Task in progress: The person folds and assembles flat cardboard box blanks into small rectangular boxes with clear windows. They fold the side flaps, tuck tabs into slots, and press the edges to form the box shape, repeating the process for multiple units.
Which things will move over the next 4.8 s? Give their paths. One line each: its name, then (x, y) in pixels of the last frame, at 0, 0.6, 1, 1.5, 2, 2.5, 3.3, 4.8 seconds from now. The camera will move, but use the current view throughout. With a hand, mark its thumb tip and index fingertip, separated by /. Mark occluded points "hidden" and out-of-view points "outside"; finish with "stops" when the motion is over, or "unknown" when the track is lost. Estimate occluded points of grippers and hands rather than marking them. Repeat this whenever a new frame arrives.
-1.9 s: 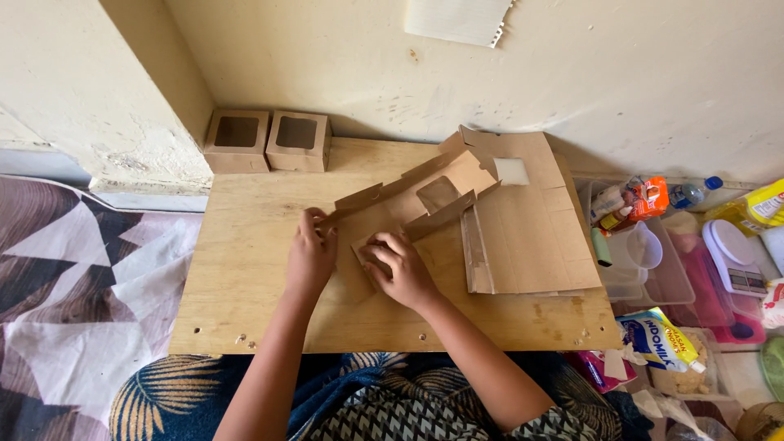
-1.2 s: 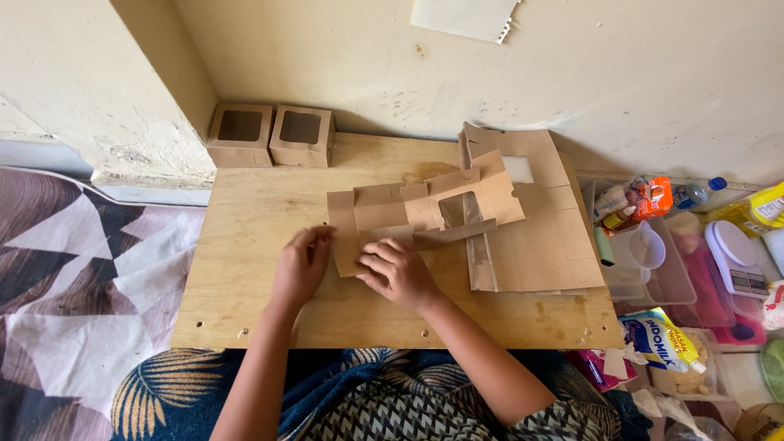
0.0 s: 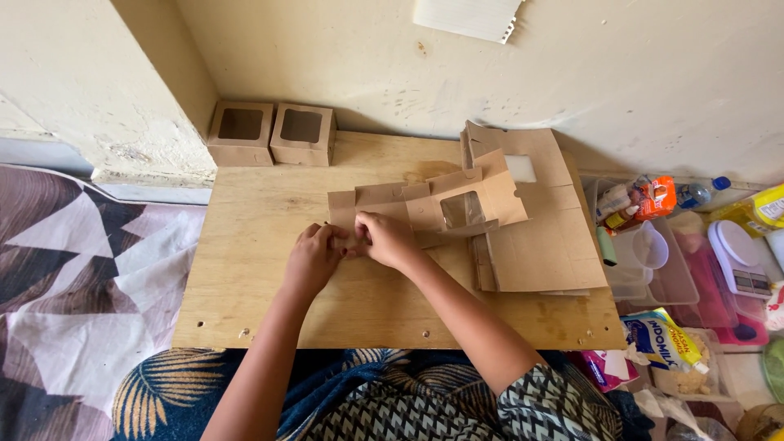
brown cardboard box blank with window: (423, 213) (420, 213) (419, 209) (411, 202) (402, 204) (396, 207) (388, 210) (347, 230)
left hand: (344, 252)/(340, 237) (332, 245)/(338, 235) (330, 242)/(337, 232) (346, 249)/(345, 255) (346, 256)/(350, 250) (355, 267)/(348, 251) (335, 249)/(340, 251) (337, 244)/(344, 238)
right hand: (355, 249)/(358, 237) (360, 242)/(355, 245) (348, 250)/(351, 247) (351, 246)/(358, 253) (356, 245)/(352, 253) (365, 240)/(362, 248) (358, 247)/(355, 243) (380, 245)/(380, 223)

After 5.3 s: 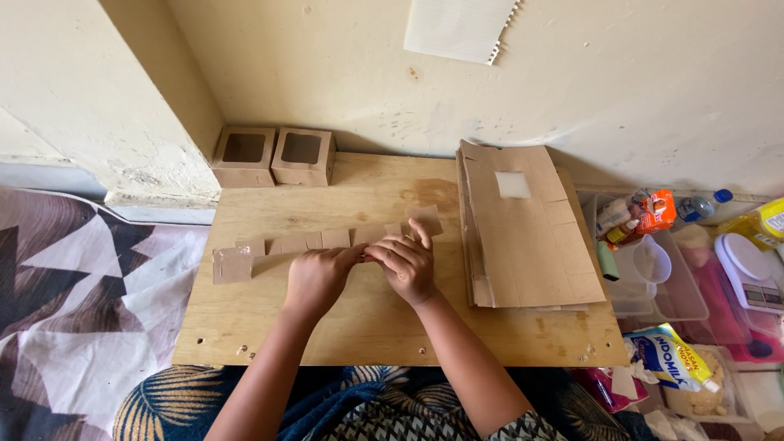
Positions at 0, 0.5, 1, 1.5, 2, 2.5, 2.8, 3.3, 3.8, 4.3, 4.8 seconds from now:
brown cardboard box blank with window: (328, 243) (314, 240) (302, 238) (285, 247) (334, 248) (338, 256) (338, 251) (337, 239) (320, 241) (326, 232) (328, 234)
left hand: (358, 257)/(361, 251) (354, 253)/(364, 251) (348, 251)/(352, 249) (367, 263)/(371, 228) (302, 259)/(304, 253) (283, 266)/(288, 254) (284, 260)/(288, 257) (292, 250)/(276, 226) (328, 271)/(326, 252) (314, 266)/(325, 259) (315, 259)/(300, 246)
right hand: (367, 250)/(368, 252) (379, 245)/(376, 243) (403, 232)/(397, 239) (408, 233)/(398, 238) (422, 222)/(408, 226) (442, 223)/(423, 228) (426, 221)/(419, 223) (377, 251)/(368, 251) (356, 267)/(341, 259) (418, 243)/(419, 221) (424, 233)/(430, 245)

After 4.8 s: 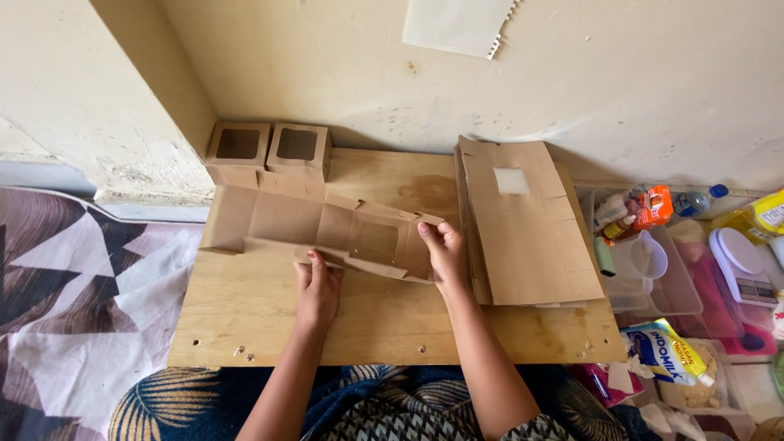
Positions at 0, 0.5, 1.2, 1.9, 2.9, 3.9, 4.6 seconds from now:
brown cardboard box blank with window: (326, 228) (328, 225) (312, 228) (316, 234) (313, 244) (322, 206) (338, 184)
left hand: (314, 253)/(297, 241) (341, 240)/(352, 230) (341, 223)/(347, 234) (349, 223)/(353, 236) (386, 243)/(383, 254) (378, 244)/(382, 255) (386, 249)/(383, 242)
right hand: (423, 226)/(428, 239) (420, 223)/(413, 225) (412, 238)/(407, 220) (419, 230)/(407, 220) (396, 241)/(387, 228) (387, 253)/(391, 236) (402, 239)/(396, 239)

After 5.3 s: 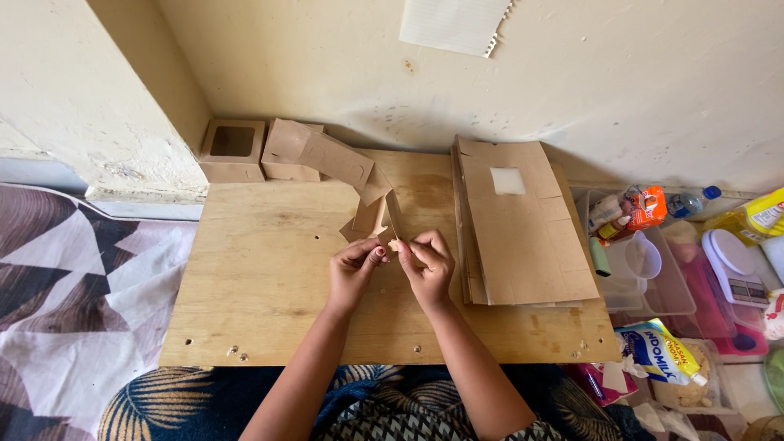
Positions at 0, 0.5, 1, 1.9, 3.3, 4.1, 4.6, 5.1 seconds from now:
brown cardboard box blank with window: (349, 172) (344, 187) (335, 186) (329, 188) (341, 197) (314, 236) (335, 263) (356, 273)
left hand: (383, 249)/(384, 242) (382, 250)/(382, 239) (378, 246)/(378, 237) (381, 248)/(378, 244) (389, 254)/(385, 245) (378, 261)/(377, 277) (382, 259)/(387, 265) (432, 290)/(434, 244)
right hand: (398, 242)/(399, 248) (394, 248)/(394, 250) (396, 247)/(395, 241) (390, 248)/(396, 253) (394, 253)/(398, 251) (375, 272)/(391, 252) (418, 236)/(416, 235) (434, 233)/(429, 240)

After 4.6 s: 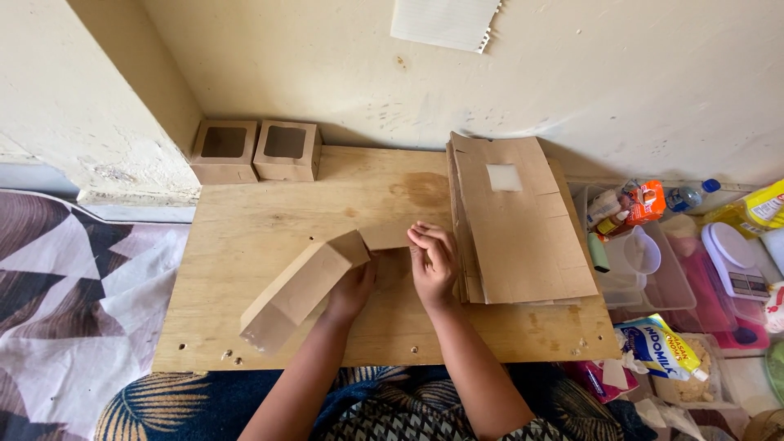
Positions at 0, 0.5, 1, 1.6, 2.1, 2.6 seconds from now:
brown cardboard box blank with window: (328, 263) (349, 273) (310, 265) (322, 243) (311, 260) (318, 259)
left hand: (377, 258)/(381, 264) (426, 288)/(427, 242) (404, 253)/(406, 244) (359, 230)/(364, 228) (389, 240)/(385, 239) (386, 232)/(378, 232)
right hand: (411, 234)/(409, 233) (427, 231)/(422, 237) (402, 249)/(426, 214) (371, 255)/(395, 217) (365, 271)/(390, 224) (363, 266)/(390, 217)

